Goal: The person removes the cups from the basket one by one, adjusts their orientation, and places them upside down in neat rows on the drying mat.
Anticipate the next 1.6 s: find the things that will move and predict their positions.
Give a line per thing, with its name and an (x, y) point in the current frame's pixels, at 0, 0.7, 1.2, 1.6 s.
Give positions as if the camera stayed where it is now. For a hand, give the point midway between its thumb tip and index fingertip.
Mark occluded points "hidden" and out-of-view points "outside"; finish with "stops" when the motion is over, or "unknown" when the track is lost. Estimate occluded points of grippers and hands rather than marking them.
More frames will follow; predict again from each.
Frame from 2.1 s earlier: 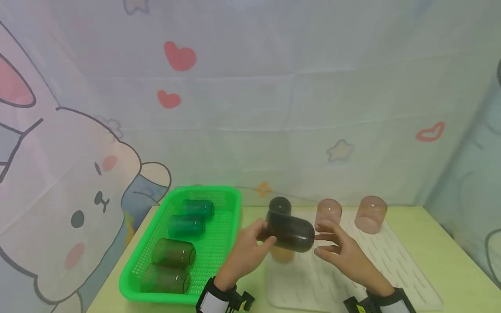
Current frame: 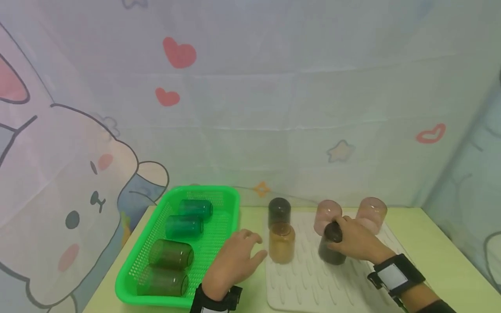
left hand: (269, 239) (267, 243) (245, 240) (218, 222)
right hand: (330, 225) (336, 220) (343, 232) (345, 232)

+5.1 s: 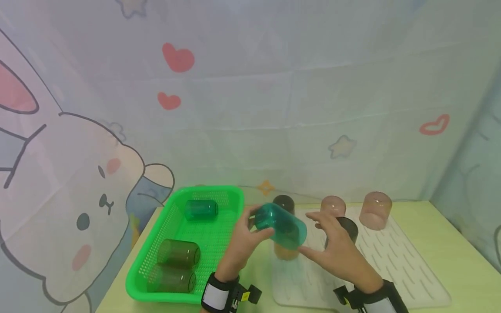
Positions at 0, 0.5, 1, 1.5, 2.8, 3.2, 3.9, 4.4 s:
teal translucent cup: (280, 226) (295, 231) (302, 223) (356, 204) (386, 234) stops
left hand: (274, 212) (291, 220) (287, 219) (275, 228) (274, 237) (275, 240) (234, 230) (225, 212)
right hand: (305, 225) (300, 228) (307, 220) (360, 201) (390, 226) (399, 223) (361, 215) (356, 219)

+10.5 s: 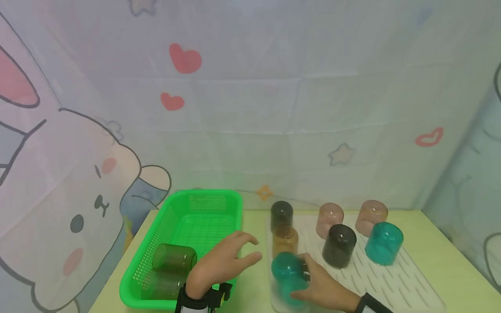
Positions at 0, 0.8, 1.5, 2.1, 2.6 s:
left hand: (267, 241) (268, 244) (272, 247) (245, 248) (220, 237)
right hand: (295, 265) (297, 267) (298, 265) (324, 245) (334, 242)

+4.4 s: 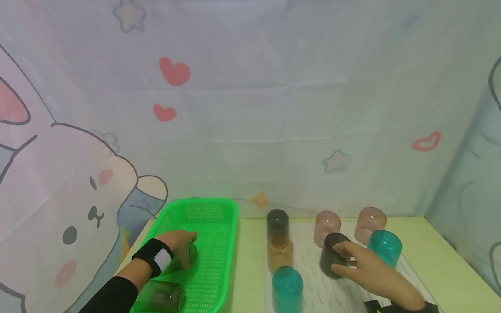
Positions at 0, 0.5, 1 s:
amber translucent cup: (180, 258) (190, 238) (212, 226)
left hand: (204, 248) (210, 225) (217, 211)

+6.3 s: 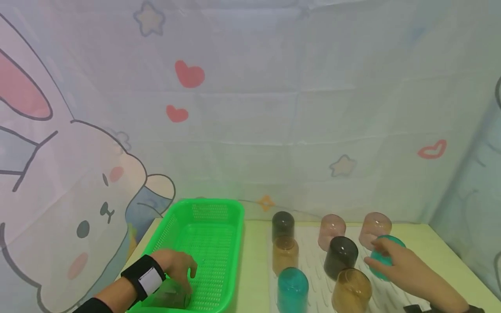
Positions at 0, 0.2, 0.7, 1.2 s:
pale pink translucent cup: (168, 296) (168, 296) (175, 288) (176, 283)

